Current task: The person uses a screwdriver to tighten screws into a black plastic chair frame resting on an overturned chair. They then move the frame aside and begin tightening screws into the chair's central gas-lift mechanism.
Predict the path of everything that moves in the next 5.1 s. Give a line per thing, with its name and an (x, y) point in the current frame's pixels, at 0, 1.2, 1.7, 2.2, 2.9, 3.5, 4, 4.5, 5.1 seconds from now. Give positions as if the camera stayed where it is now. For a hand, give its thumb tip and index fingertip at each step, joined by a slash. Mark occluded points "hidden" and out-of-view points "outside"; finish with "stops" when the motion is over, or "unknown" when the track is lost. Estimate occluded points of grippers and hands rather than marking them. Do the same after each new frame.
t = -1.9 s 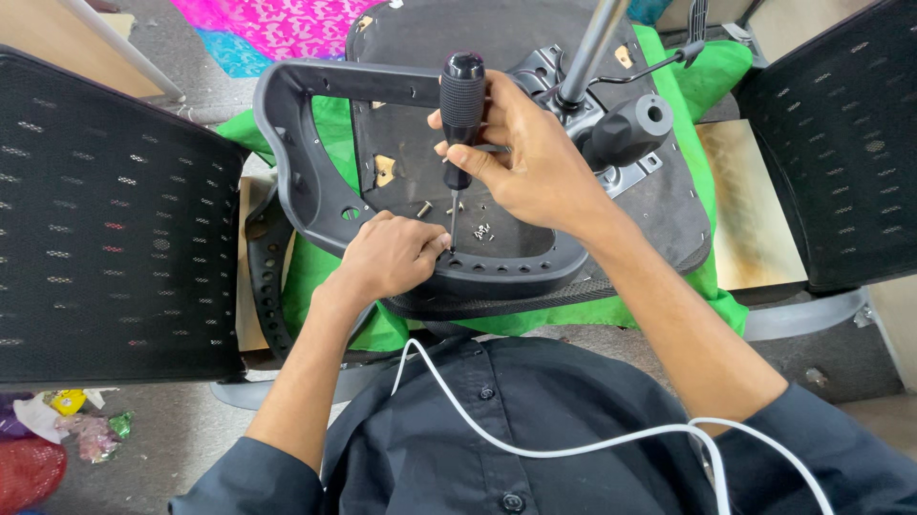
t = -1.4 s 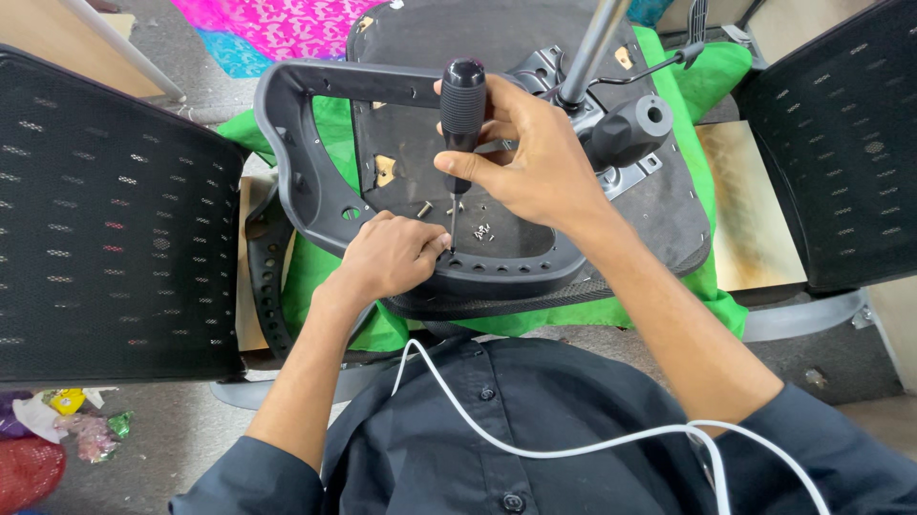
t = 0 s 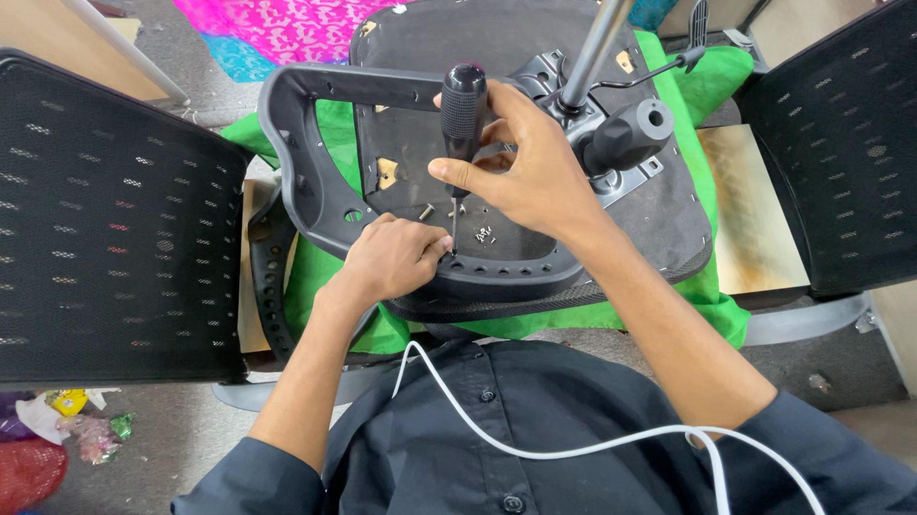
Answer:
black-handled screwdriver: (460, 134) (472, 136) (468, 132) (464, 134) (467, 135) (501, 124) (551, 118) (556, 120) (589, 112)
left hand: (444, 244)/(439, 255) (441, 242)/(442, 251) (440, 243)/(443, 251) (441, 244)/(439, 254) (442, 243)/(438, 254) (436, 243)/(446, 242) (460, 257)/(458, 227) (470, 238)/(471, 225) (486, 248)/(489, 235)
right hand: (434, 170)/(449, 101) (442, 163)/(457, 98) (454, 161)/(456, 82) (438, 176)/(445, 104) (439, 171)/(449, 109) (482, 143)/(489, 103) (531, 133)/(549, 86) (535, 133)/(555, 85) (564, 124)/(596, 70)

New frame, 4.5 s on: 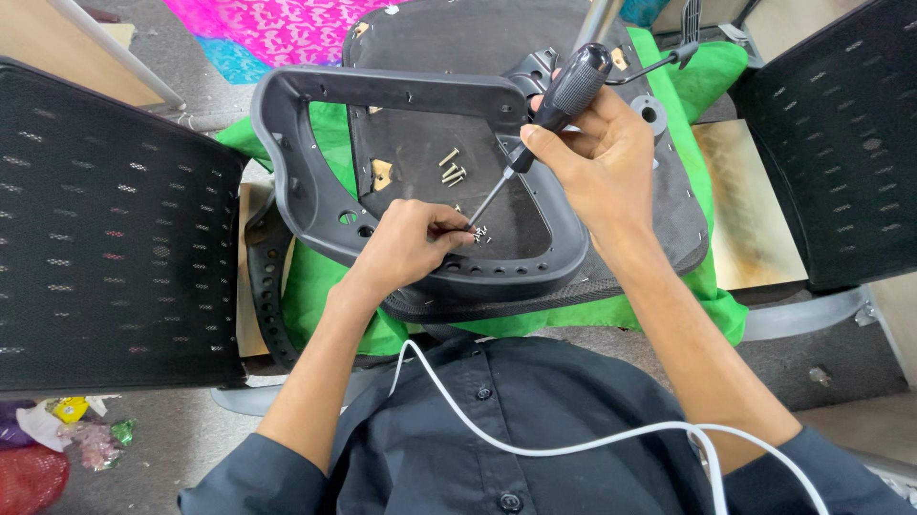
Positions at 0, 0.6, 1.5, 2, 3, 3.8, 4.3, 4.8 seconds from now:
black-handled screwdriver: (549, 120) (582, 111) (548, 120) (484, 148) (518, 132) (460, 146) (453, 151) (412, 161)
black plastic armrest frame with holes: (324, 200) (324, 200) (322, 201) (336, 199) (367, 233) (408, 217) stops
left hand: (466, 239)/(467, 226) (483, 248)/(485, 236) (333, 236)/(324, 234) (357, 221)/(364, 219) (379, 265)/(381, 250) (400, 235)/(366, 203) (393, 230)/(380, 171) (393, 238)/(380, 181)
right hand: (528, 134)/(547, 85) (557, 124)/(588, 69) (526, 131)/(552, 94) (453, 165)/(490, 120) (491, 144)/(523, 91) (432, 166)/(461, 123) (430, 177)/(457, 127) (408, 198)/(412, 151)

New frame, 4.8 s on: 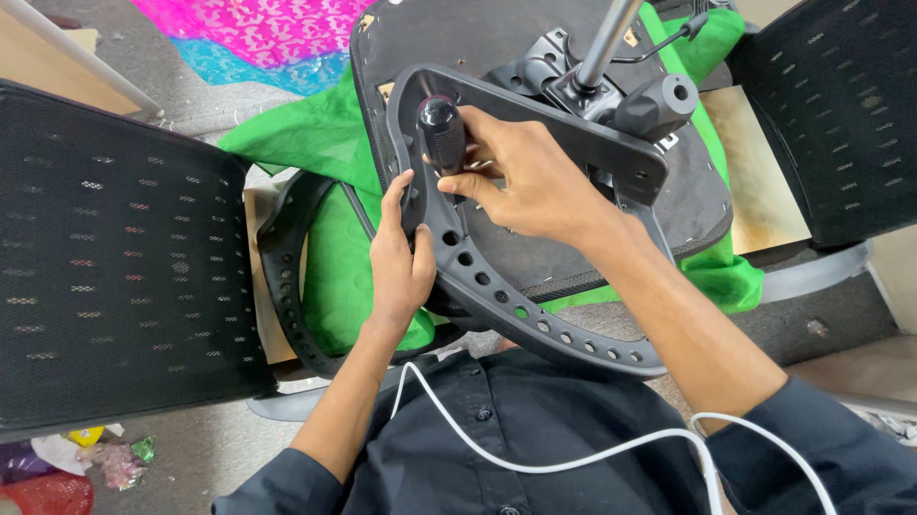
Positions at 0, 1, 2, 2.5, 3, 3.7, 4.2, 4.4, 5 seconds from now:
black-handled screwdriver: (446, 149) (445, 158) (446, 158) (448, 154) (451, 160) (459, 158) (477, 154) stops
left hand: (419, 230)/(403, 172) (464, 234)/(462, 218) (472, 232)/(461, 220) (463, 218)/(444, 171) (471, 226)/(449, 200) (469, 223)/(449, 193) (427, 226)/(396, 160) (422, 227)/(393, 166) (421, 225)/(401, 180)
right hand: (443, 188)/(444, 139) (446, 203)/(437, 153) (453, 206)/(446, 171) (460, 196)/(441, 160) (452, 212)/(446, 167) (452, 205)/(457, 165) (457, 201)/(465, 157) (459, 197)/(463, 153) (459, 195)/(456, 132)

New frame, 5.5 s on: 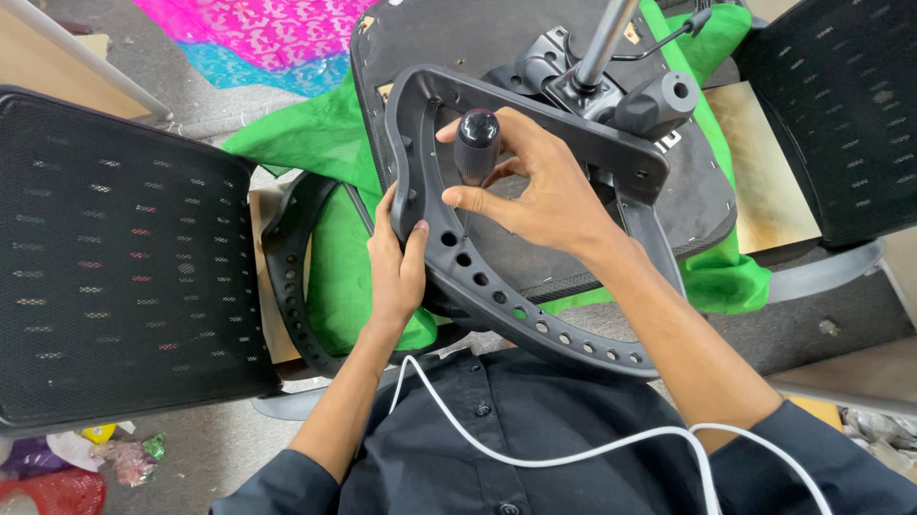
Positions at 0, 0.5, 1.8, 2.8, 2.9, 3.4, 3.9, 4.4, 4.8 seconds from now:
black-handled screwdriver: (476, 153) (476, 151) (481, 146) (481, 151) (474, 150) (475, 149) (496, 150) (481, 149) (502, 147)
right hand: (450, 202)/(451, 138) (468, 192)/(454, 141) (469, 188)/(457, 132) (448, 197)/(457, 132) (449, 195)/(459, 123) (451, 190)/(458, 130) (482, 187)/(465, 126) (460, 194)/(475, 112) (482, 187)/(472, 119)

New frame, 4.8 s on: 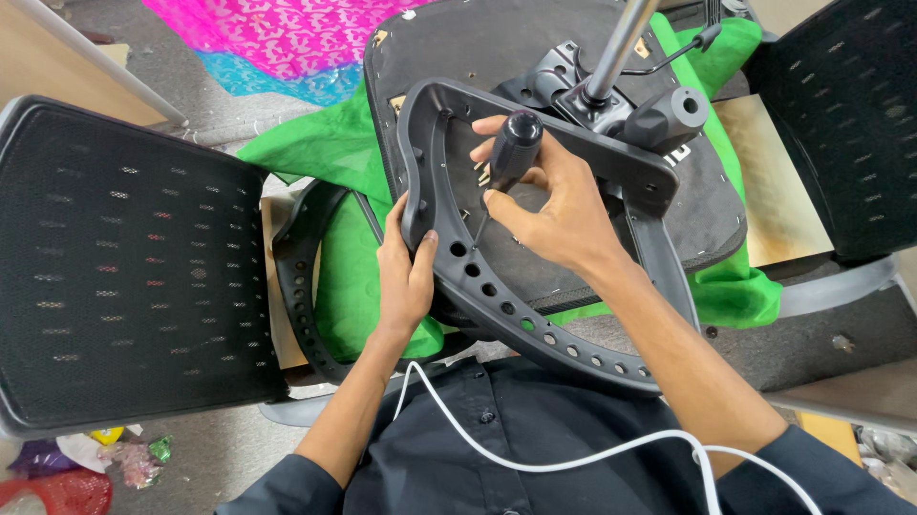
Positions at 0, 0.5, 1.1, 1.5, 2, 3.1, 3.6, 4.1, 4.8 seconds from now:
black-handled screwdriver: (510, 157) (515, 156) (491, 157) (524, 165) (519, 166) (515, 161) (534, 164) (533, 171) (565, 185)
black plastic armrest frame with holes: (444, 222) (444, 223) (445, 223) (444, 223) (444, 238) (436, 242) stops
left hand: (429, 234)/(410, 192) (430, 234)/(410, 191) (431, 235)/(411, 191) (430, 234)/(410, 191) (445, 240)/(467, 213) (464, 249)/(459, 237) (464, 250)/(466, 244) stops
right hand: (490, 196)/(482, 129) (494, 195)/(490, 118) (474, 201)/(481, 120) (506, 198)/(490, 118) (497, 198)/(488, 147) (486, 200)/(499, 147) (504, 196)/(503, 134) (490, 200)/(503, 158) (513, 218)/(529, 157)

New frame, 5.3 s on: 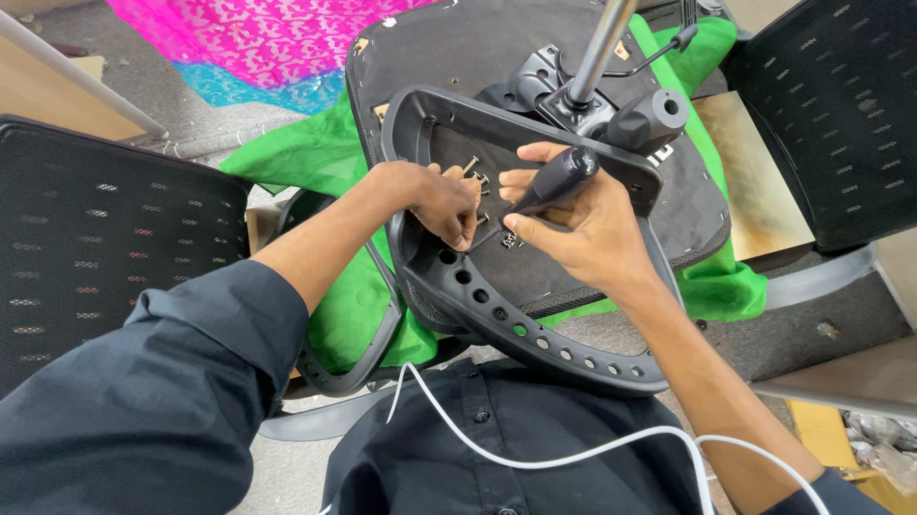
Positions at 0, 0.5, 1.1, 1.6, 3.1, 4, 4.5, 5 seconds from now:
black-handled screwdriver: (550, 186) (550, 196) (550, 207) (552, 211) (607, 192) (624, 187) (629, 187) (631, 185)
black plastic armrest frame with holes: (426, 243) (426, 243) (425, 243) (425, 243) (427, 254) (445, 277) (414, 191) (414, 191)
left hand: (459, 255)/(458, 250) (458, 255)/(457, 250) (458, 256)/(457, 249) (458, 255)/(458, 248) (456, 254)/(469, 244) (459, 254)/(451, 247) (474, 235)/(486, 229) (495, 228)/(491, 218)
right hand: (511, 226)/(523, 155) (502, 235)/(522, 177) (509, 236)/(522, 183) (514, 246)/(522, 168) (568, 211)/(612, 139) (579, 209)/(629, 136) (583, 207)/(639, 132) (587, 202)/(645, 132)

